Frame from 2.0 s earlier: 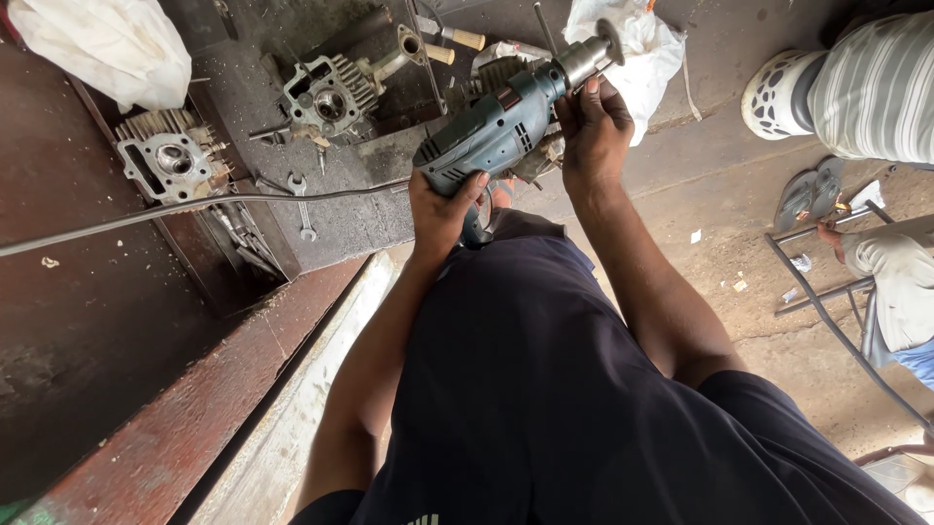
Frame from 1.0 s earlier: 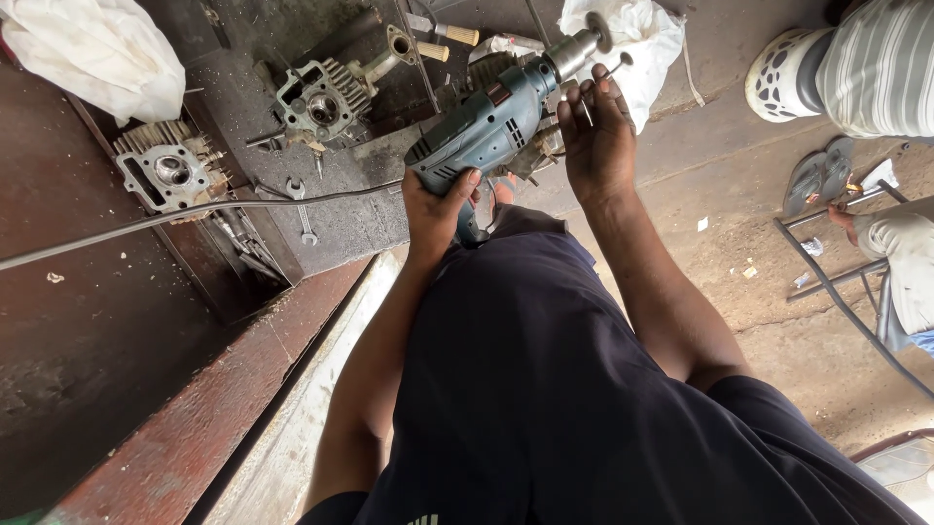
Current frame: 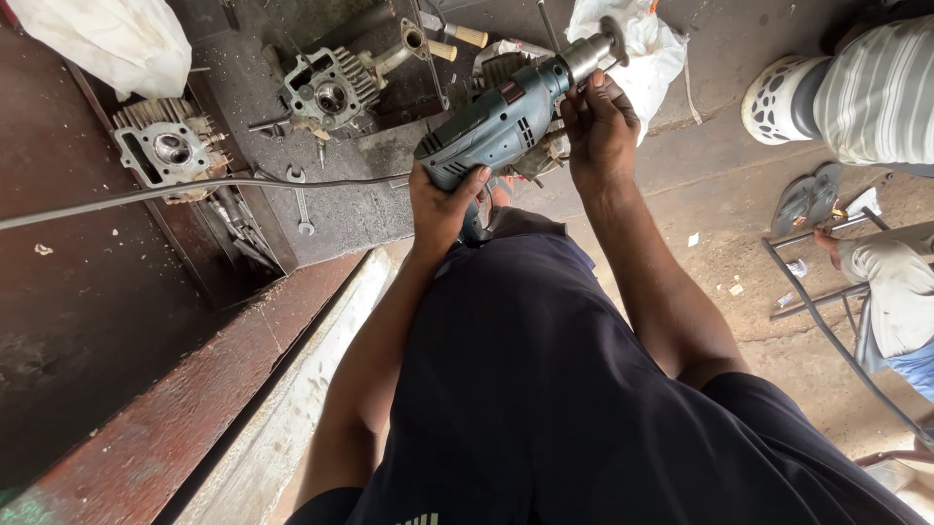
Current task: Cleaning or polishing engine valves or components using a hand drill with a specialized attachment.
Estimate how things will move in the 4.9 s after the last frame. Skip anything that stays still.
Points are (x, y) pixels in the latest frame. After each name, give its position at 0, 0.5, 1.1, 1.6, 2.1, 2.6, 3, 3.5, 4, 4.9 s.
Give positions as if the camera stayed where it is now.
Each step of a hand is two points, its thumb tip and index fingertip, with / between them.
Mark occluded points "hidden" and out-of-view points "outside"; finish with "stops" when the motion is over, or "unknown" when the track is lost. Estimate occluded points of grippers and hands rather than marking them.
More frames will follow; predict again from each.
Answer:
small metal engine valve: (604, 71) (607, 69) (604, 70) (628, 77) (611, 76) (620, 73) (614, 75) (598, 72) (584, 83) (613, 151)
right hand: (596, 81)/(591, 84) (601, 78)/(592, 83) (598, 80)/(587, 82) (620, 89)/(614, 91) (613, 86)/(598, 75) (616, 86)/(608, 84) (608, 88)/(598, 79) (594, 84)/(588, 77) (586, 86)/(581, 83) (604, 151)/(608, 143)

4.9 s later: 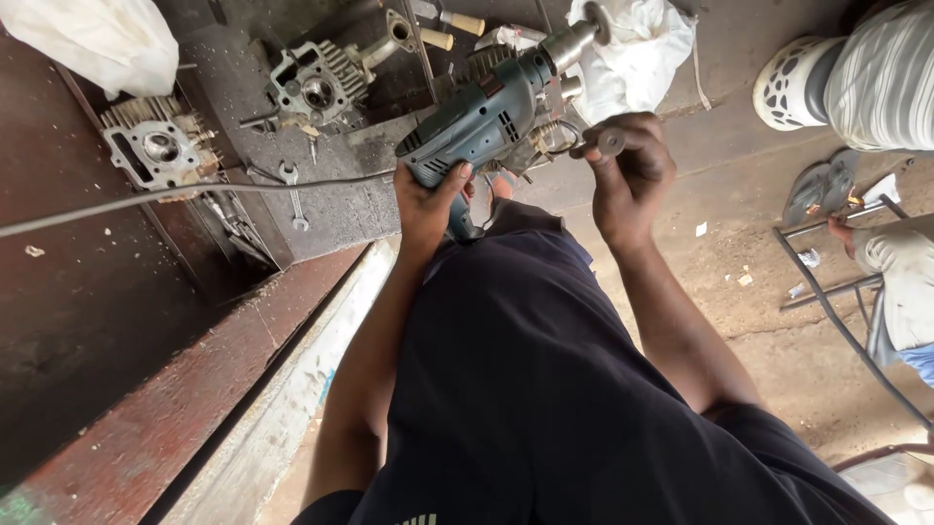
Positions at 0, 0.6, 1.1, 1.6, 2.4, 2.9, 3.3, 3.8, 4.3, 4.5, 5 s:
teal electric drill with brush attachment: (486, 111) (482, 107) (483, 115) (480, 112) (382, 162) (317, 202) (315, 183) (310, 178) (314, 175) (315, 174) (319, 168)
small metal engine valve: (600, 144) (578, 80) (591, 74) (637, 77) (565, 130) (477, 114) (478, 106) (483, 108) (485, 111) (479, 116) (472, 117)
left hand: (464, 166)/(442, 147) (462, 164)/(442, 145) (463, 167)/(442, 147) (461, 164)/(440, 144) (377, 228)/(389, 198) (319, 272)/(314, 240) (314, 249)/(305, 218) (308, 245)/(305, 215) (309, 243)/(305, 213) (309, 242)/(308, 212) (310, 233)/(316, 210)
right hand: (591, 145)/(596, 136) (574, 93)/(572, 91) (589, 72)/(585, 71) (632, 89)/(630, 87) (553, 148)/(590, 109) (477, 112)/(494, 114) (472, 108)/(488, 112) (483, 104)/(495, 118) (488, 113)/(496, 125) (471, 122)/(486, 129) (467, 129)/(474, 121)

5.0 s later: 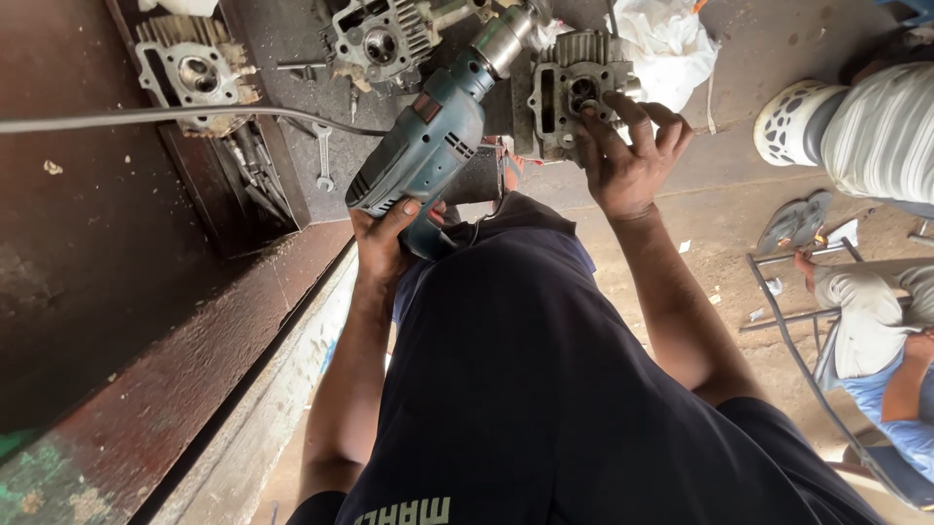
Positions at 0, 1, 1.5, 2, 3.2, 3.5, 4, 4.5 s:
teal electric drill with brush attachment: (436, 133) (475, 156) (464, 143) (459, 134) (476, 101) (452, 131) (477, 141) (476, 131)
left hand: (417, 199)/(417, 175) (447, 222)/(433, 163) (436, 201)/(422, 139) (427, 189)/(418, 124) (435, 145)/(427, 92) (434, 187)/(413, 136) (458, 199)/(435, 147) (455, 182)/(438, 134)
right hand: (581, 119)/(589, 112) (524, 107)/(482, 124) (521, 94)/(475, 106) (522, 94)/(472, 103) (550, 84)/(493, 72) (506, 79)/(472, 92) (535, 96)/(493, 107) (538, 90)/(493, 100)

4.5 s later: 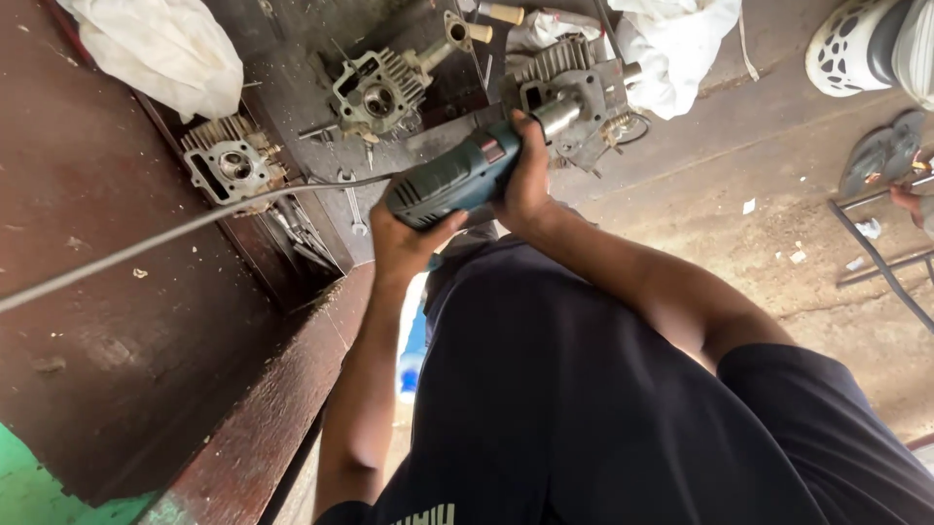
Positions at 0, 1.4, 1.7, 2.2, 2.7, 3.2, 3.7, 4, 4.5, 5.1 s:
teal electric drill with brush attachment: (471, 166) (462, 215) (470, 218) (469, 211) (486, 217) (488, 239) (522, 241) (558, 241) (561, 227) (570, 245)
left hand: (461, 217)/(438, 178) (465, 292)/(436, 216) (477, 288)/(443, 219) (476, 279)/(441, 210) (493, 285)/(456, 220) (502, 297)/(457, 240) (547, 296)/(490, 256) (597, 284)/(530, 262) (613, 274)/(536, 250) (625, 286)/(548, 268)
right hand: (521, 115)/(484, 133) (468, 161)/(454, 184) (478, 168)/(467, 178) (478, 155)/(460, 175) (493, 164)/(471, 183) (490, 189)/(473, 205) (507, 212)/(496, 207) (538, 223)/(527, 217) (537, 204)/(528, 204) (543, 230)/(537, 231)

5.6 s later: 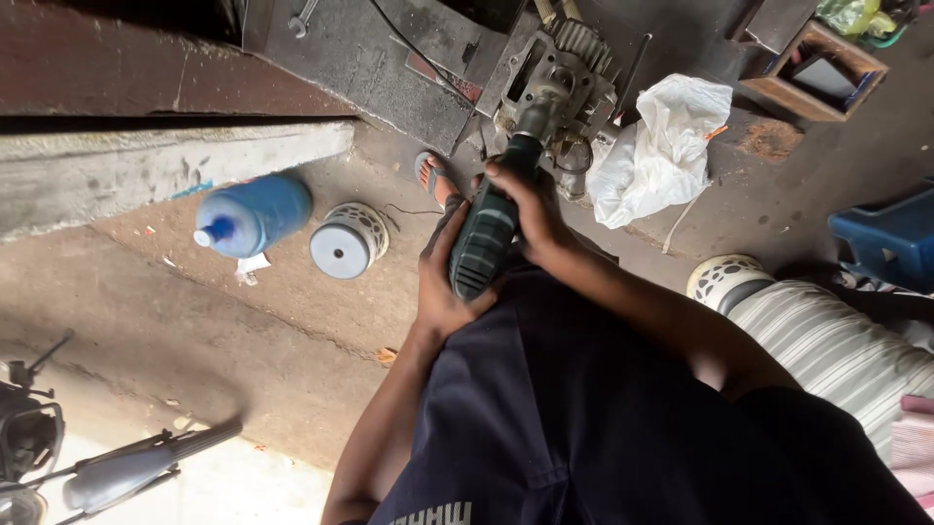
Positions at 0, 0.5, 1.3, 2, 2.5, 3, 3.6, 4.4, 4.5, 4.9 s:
teal electric drill with brush attachment: (498, 204) (483, 195) (503, 187) (490, 185) (487, 177) (503, 177) (494, 185) (492, 177) (494, 162) (490, 179)
left hand: (500, 279)/(462, 202) (485, 269)/(454, 195) (499, 259)/(470, 182) (491, 261)/(455, 186) (493, 256)/(453, 176) (503, 255)/(470, 176) (495, 260)/(459, 178) (492, 260)/(459, 177) (493, 241)/(464, 159) (489, 261)/(458, 176)
right hand: (494, 170)/(490, 168) (479, 157)/(476, 160) (512, 143)/(501, 145) (491, 145)/(486, 150) (488, 137)/(483, 133) (509, 134)/(502, 134) (497, 138)/(494, 138) (494, 133)/(492, 131) (503, 112)/(500, 112) (495, 135)/(491, 134)

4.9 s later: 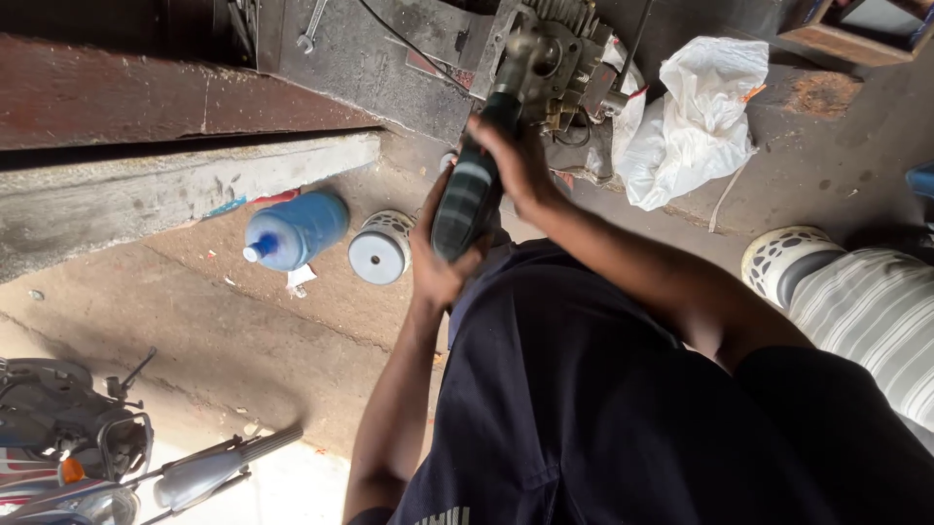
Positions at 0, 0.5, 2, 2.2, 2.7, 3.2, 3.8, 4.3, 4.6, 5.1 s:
teal electric drill with brush attachment: (477, 166) (486, 206) (489, 186) (500, 153) (494, 160) (488, 161) (497, 172) (507, 185) (525, 227) (512, 191)
left hand: (484, 246)/(446, 168) (494, 279)/(458, 208) (492, 260)/(458, 187) (509, 227)/(467, 156) (506, 236)/(466, 168) (502, 242)/(462, 171) (509, 247)/(469, 180) (515, 263)/(478, 191) (518, 297)/(492, 218) (517, 265)/(485, 191)
right hand: (475, 123)/(475, 124) (476, 168)/(472, 175) (483, 146)/(481, 147) (492, 118)/(496, 114) (488, 126)/(487, 130) (481, 125)/(485, 126) (495, 135)/(493, 133) (507, 150)/(503, 151) (528, 190)/(521, 193) (511, 148)/(505, 147)

